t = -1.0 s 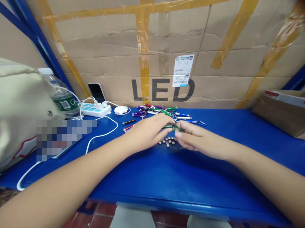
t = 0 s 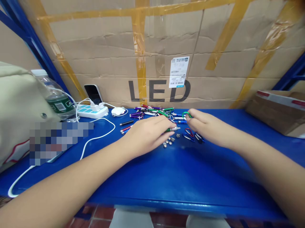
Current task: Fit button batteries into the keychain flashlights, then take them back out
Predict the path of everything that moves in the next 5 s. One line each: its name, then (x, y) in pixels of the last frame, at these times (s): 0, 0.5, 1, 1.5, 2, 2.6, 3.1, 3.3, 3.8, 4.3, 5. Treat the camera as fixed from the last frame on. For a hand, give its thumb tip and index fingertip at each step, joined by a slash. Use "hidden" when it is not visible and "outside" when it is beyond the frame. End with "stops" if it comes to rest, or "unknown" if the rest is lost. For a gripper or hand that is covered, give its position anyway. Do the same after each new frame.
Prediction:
green flashlight: (170, 130) (166, 129) (172, 127) (170, 129) (149, 134) (146, 136) (139, 131) (136, 129) (130, 125) (130, 125) hidden
green carabiner: (187, 115) (197, 135) stops
purple flashlight: (136, 115) (136, 115) (136, 115) (136, 115) (136, 115) (136, 115) (136, 115) (136, 115) (136, 115) (138, 114) (179, 120)
silver flashlight end cap: (177, 129) (173, 128) (177, 126) (178, 126) (172, 136) (178, 139) (181, 142) stops
left hand: (172, 133)/(174, 128) (168, 132)/(171, 127) (169, 130)/(175, 127) (175, 125)/(166, 142) (158, 138)/(160, 140) (150, 140)/(154, 140) (137, 118)/(138, 118) (135, 120)/(134, 120) (133, 117)/(134, 115) (139, 120)/(136, 121) (171, 123)/(178, 116)
right hand: (186, 119)/(192, 124) (189, 126)/(196, 132) (173, 123)/(185, 135) (174, 123)/(181, 131) (170, 134)/(179, 141) (177, 140)/(186, 147) (178, 135)/(188, 143) (178, 136)/(186, 143) (178, 137)/(183, 143) (179, 139)/(183, 144) (174, 125)/(173, 131)

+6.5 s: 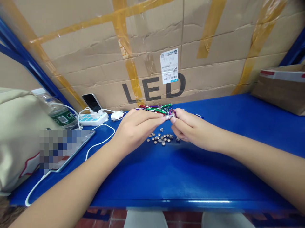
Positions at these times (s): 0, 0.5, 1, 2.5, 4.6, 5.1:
purple flashlight: (162, 118) (162, 125) (160, 125) (158, 125) hidden hidden
purple carabiner: (173, 114) (182, 103) (195, 128) hidden hidden hidden
left hand: (158, 125)/(166, 121) (159, 128)/(164, 124) (158, 127)/(164, 123) (167, 127)/(167, 136) (129, 121)/(131, 120) (135, 118)/(136, 114)
right hand: (169, 117)/(177, 126) (180, 107)/(188, 115) (183, 115)/(192, 123) (165, 124)/(169, 130) unknown

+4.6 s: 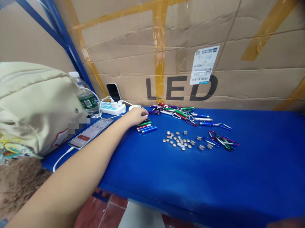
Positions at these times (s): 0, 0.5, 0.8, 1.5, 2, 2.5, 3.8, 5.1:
purple flashlight: (154, 112) (154, 112) (152, 111) (182, 125) (183, 128) (186, 128) (184, 139) (190, 135)
purple carabiner: hidden hidden hidden (197, 127) (194, 128) (196, 127) (223, 128) hidden
left hand: (147, 116)/(148, 116) (152, 114)/(154, 110) (152, 113)/(154, 111) (184, 127)/(188, 126) (189, 128)/(192, 134) (192, 130)/(189, 137) (190, 143)/(183, 145) (190, 138)/(184, 137)

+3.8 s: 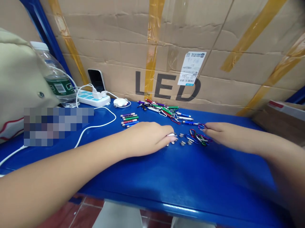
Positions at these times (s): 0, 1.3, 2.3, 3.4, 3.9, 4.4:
purple flashlight: (170, 134) (175, 131) (167, 127) (151, 133) (151, 127) (133, 108)
left hand: (175, 139)/(168, 141) (175, 135)/(169, 134) (178, 130)/(175, 134) (152, 137)/(155, 138) (155, 131)/(156, 130) (136, 111)/(135, 110)
right hand: (199, 129)/(204, 137) (176, 128)/(182, 140) (176, 126)/(180, 136) (188, 147)/(194, 153) (189, 147)/(194, 151) (182, 141)/(187, 143)

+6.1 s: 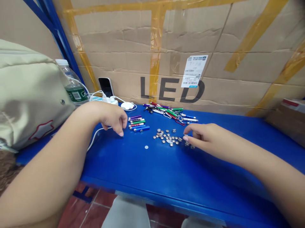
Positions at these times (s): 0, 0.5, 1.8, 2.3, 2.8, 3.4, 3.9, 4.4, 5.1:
black flashlight: (149, 109) (149, 109) (149, 109) hidden hidden hidden hidden (152, 106) (188, 116)
silver button battery: (129, 139) (129, 139) (144, 132) hidden hidden hidden hidden hidden hidden
left hand: (120, 135)/(122, 131) (138, 144)/(138, 144) (143, 133)/(145, 133) (155, 124)/(156, 122) unknown
right hand: (184, 137)/(184, 138) (184, 137)/(185, 139) (184, 137)/(183, 139) (183, 137)/(183, 139) (183, 136)/(182, 136) (183, 134)/(182, 136) (183, 134)/(182, 136) (183, 132)/(181, 132) (188, 129)/(181, 125)

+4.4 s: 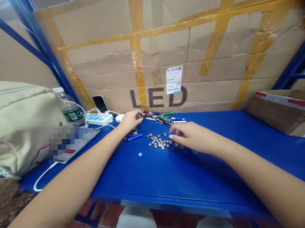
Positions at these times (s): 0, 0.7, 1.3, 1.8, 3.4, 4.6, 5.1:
black flashlight: (142, 116) (163, 123) (161, 130) (160, 126) (162, 131) (164, 128) (159, 132)
black carabiner: hidden (172, 129) (170, 131) (173, 128) (192, 126) hidden hidden
left hand: (142, 119)/(143, 116) (161, 127)/(167, 121) (165, 132)/(171, 121) (162, 129)/(168, 123) (163, 134)/(168, 128) (165, 128)/(161, 134) (166, 134)/(162, 140)
right hand: (170, 135)/(170, 135) (170, 132)/(165, 130) (166, 134)/(159, 127) (168, 130)/(170, 136) (191, 129)/(197, 135) (170, 124)/(178, 138) (167, 128)/(175, 139)

